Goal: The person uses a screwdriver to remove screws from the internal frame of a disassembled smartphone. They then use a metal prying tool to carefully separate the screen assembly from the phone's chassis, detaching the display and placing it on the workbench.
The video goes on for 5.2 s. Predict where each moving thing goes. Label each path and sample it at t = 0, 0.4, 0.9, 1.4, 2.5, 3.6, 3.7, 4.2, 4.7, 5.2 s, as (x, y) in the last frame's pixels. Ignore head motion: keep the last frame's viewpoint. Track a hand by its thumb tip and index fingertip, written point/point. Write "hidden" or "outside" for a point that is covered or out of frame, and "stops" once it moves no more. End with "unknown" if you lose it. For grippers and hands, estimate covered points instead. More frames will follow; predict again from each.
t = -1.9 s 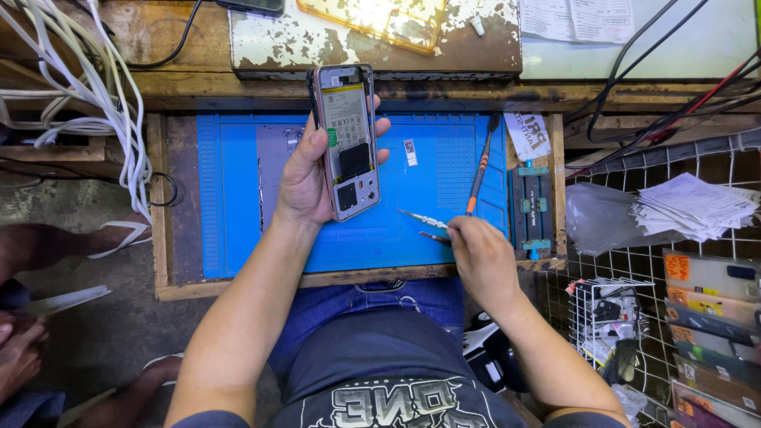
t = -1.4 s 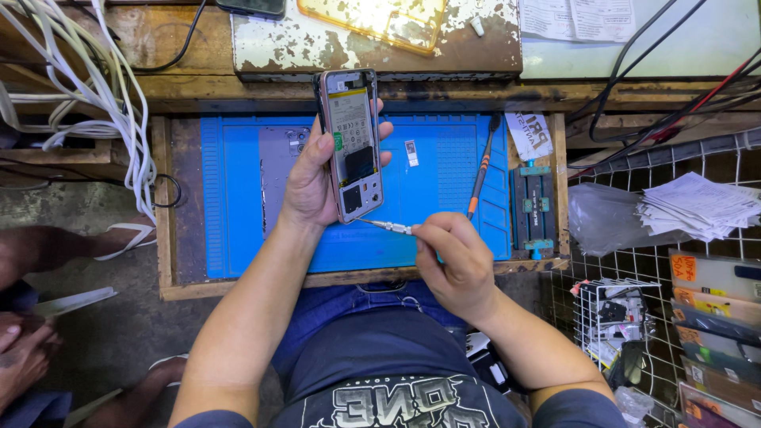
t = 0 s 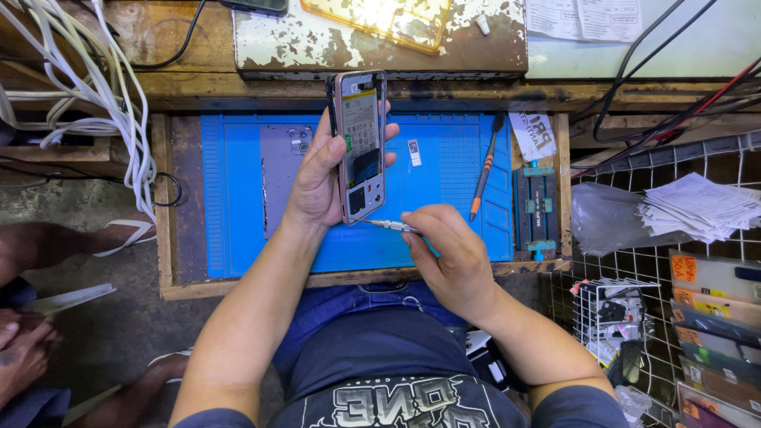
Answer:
opened smartphone with pink frame: (359, 146) (354, 144) (360, 143) (363, 144) (203, 129) (223, 132) (221, 132) (218, 137) stops
silver precision screwdriver: (398, 226) (434, 196) hidden hidden hidden hidden hidden hidden (315, 188) (309, 205)
left hand: (340, 140)/(357, 90) (337, 137)/(352, 88) (346, 142)/(354, 93) (354, 143)/(354, 92) (167, 138)/(185, 70) (200, 144)/(191, 82) (200, 140)/(188, 78) (195, 129)/(200, 85) (169, 133)/(194, 83) (174, 134)/(200, 86)
right hand: (407, 237)/(407, 216) (455, 214)/(448, 195) (362, 222)/(357, 202) (360, 220)/(351, 198) (298, 202)/(286, 181) (272, 210)/(264, 180) (265, 208)/(256, 177) (258, 220)/(235, 207) (320, 182)/(318, 170) (331, 204)/(323, 192)

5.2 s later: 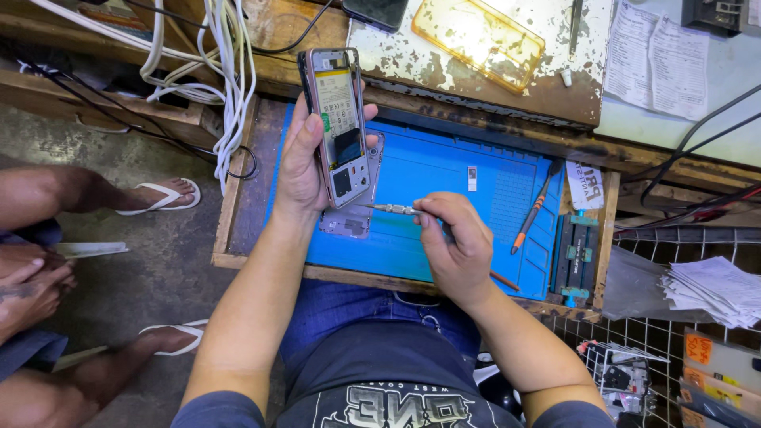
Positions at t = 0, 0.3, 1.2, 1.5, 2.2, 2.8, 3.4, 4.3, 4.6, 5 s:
silver precision screwdriver: (404, 210) (398, 211) (397, 210) (397, 212) hidden hidden hidden (424, 229) (440, 231) (412, 210)
left hand: (312, 117)/(334, 79) (314, 120)/(336, 81) (320, 125)/(335, 85) (321, 126)/(336, 84) (337, 132)/(335, 81) (342, 136)/(330, 83) (330, 128)/(330, 94) (298, 119)/(331, 79) (306, 120)/(336, 76) (308, 123)/(339, 80)
right hand: (424, 215)/(423, 202) (415, 214)/(416, 204) (405, 221)/(410, 195) (406, 222)/(405, 203) (365, 207)/(363, 199) (358, 209)/(361, 204) (369, 204)/(367, 194) (436, 222)/(434, 211) (438, 234)/(443, 220) (420, 221)/(425, 207)

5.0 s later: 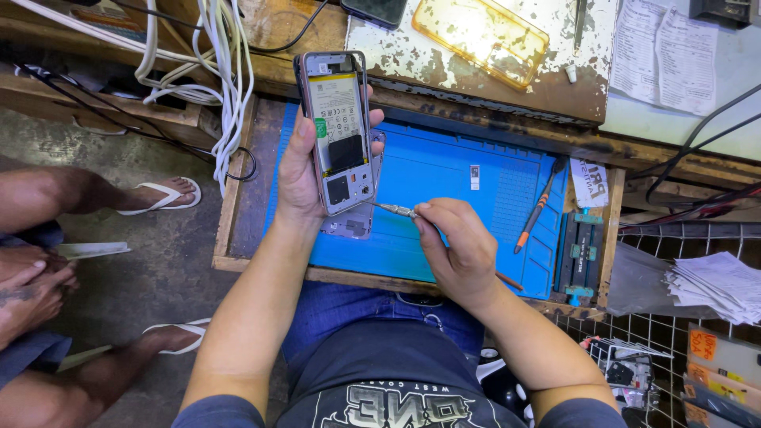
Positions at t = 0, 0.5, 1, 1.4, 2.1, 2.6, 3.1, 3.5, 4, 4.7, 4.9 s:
opened smartphone with pink frame: (337, 133) (339, 133) (345, 137) (344, 138) (344, 135) (354, 135) (353, 133) (346, 133) (329, 128) (345, 136) (347, 136)
silver precision screwdriver: (405, 212) (400, 206) (388, 210) (390, 210) (431, 204) (448, 237) (448, 237) (448, 237) (448, 237) hidden hidden
left hand: (304, 122)/(335, 77) (307, 124)/(337, 81) (318, 128)/(341, 92) (319, 128)/(339, 92) (324, 129)/(337, 94) (348, 139)/(343, 94) (359, 145)/(342, 99) (346, 137)/(332, 94) (319, 127)/(314, 90) (341, 139)/(333, 97) (343, 137)/(336, 98)
right hand: (418, 220)/(423, 205) (413, 216)/(418, 193) (401, 223)/(398, 186) (401, 218)/(398, 194) (443, 211)/(444, 203) (394, 219)/(391, 209) (364, 207)/(365, 206) (359, 211)/(364, 210) (357, 201)/(360, 193) (353, 203)/(359, 189) (352, 204)/(357, 191)

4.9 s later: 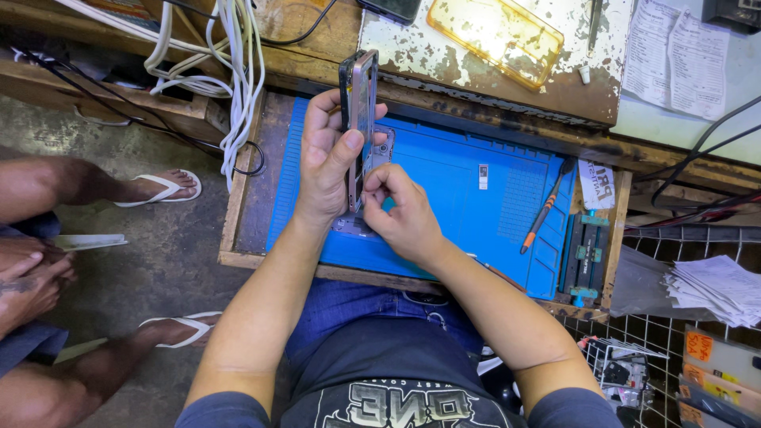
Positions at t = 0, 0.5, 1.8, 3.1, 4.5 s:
opened smartphone with pink frame: (360, 131) (356, 132) (352, 129) (335, 126) (349, 130)
left hand: (358, 132)/(350, 92) (353, 126)/(346, 90) (348, 127)/(342, 86) (296, 111)/(342, 75) (316, 116)/(343, 76)
right hand: (362, 200)/(367, 187) (362, 199)/(370, 183) (376, 201)/(377, 193) (373, 200)/(377, 184) (445, 228)/(447, 217)

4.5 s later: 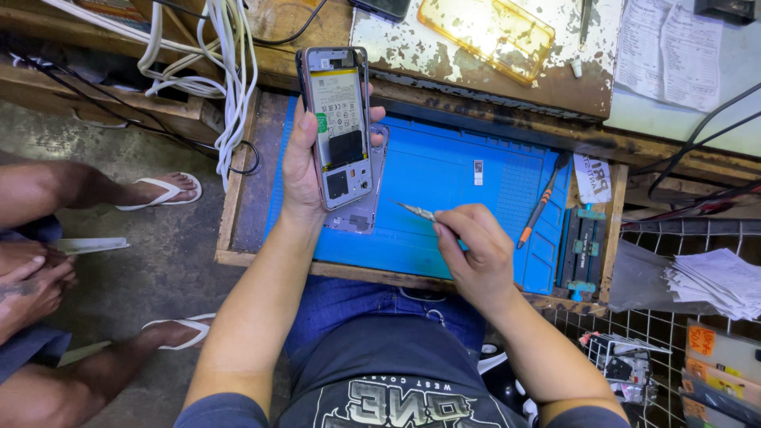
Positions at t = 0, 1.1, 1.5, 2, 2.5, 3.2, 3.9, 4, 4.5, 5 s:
silver precision screwdriver: (430, 216) (404, 210) (399, 209) (398, 210) (398, 208) (465, 202) (476, 231) stops
left hand: (305, 115)/(332, 74) (318, 121)/(342, 80) (322, 122)/(342, 82) (322, 124)/(342, 85) (325, 124)/(345, 85) (327, 124)/(340, 87) (352, 134)/(332, 86) (354, 138)/(328, 87) (364, 139)/(318, 88) (362, 135)/(314, 83)
right hand: (438, 226)/(440, 215) (409, 220)/(412, 201) (410, 225)/(404, 207) (407, 224)/(404, 195) (406, 223)/(400, 202) (474, 211)/(477, 202) (405, 230)/(407, 203) (372, 216)/(375, 181) (365, 182)/(366, 173) (367, 175)/(368, 167)

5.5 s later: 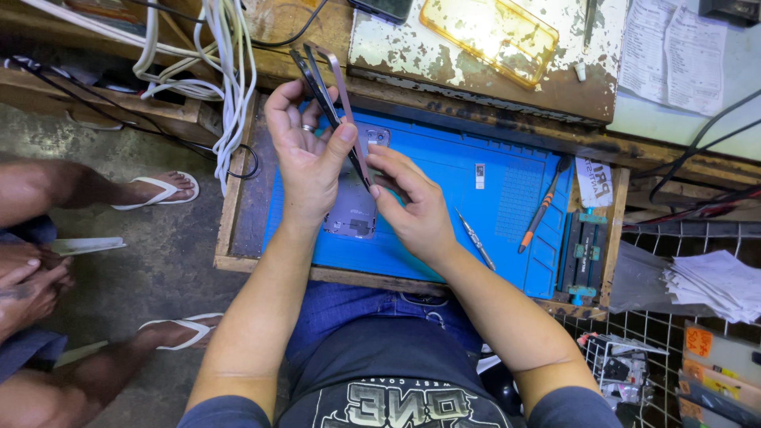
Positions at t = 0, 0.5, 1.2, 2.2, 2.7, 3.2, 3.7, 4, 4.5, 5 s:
opened smartphone with pink frame: (340, 121) (336, 122) (339, 121) (329, 116) (357, 173) (379, 180) (374, 188) stops
left hand: (354, 129)/(301, 84) (356, 126)/(298, 88) (355, 123)/(303, 90) (342, 142)/(295, 76) (368, 215)/(340, 177) (335, 205)/(340, 158) (377, 210)/(361, 123) stops
right hand: (375, 189)/(369, 159) (379, 192)/(372, 171) (382, 189)/(377, 170) (380, 197)/(379, 172) (381, 134)/(365, 121) (377, 134)/(366, 97) (372, 153)/(366, 102) (373, 156)/(363, 108) stops

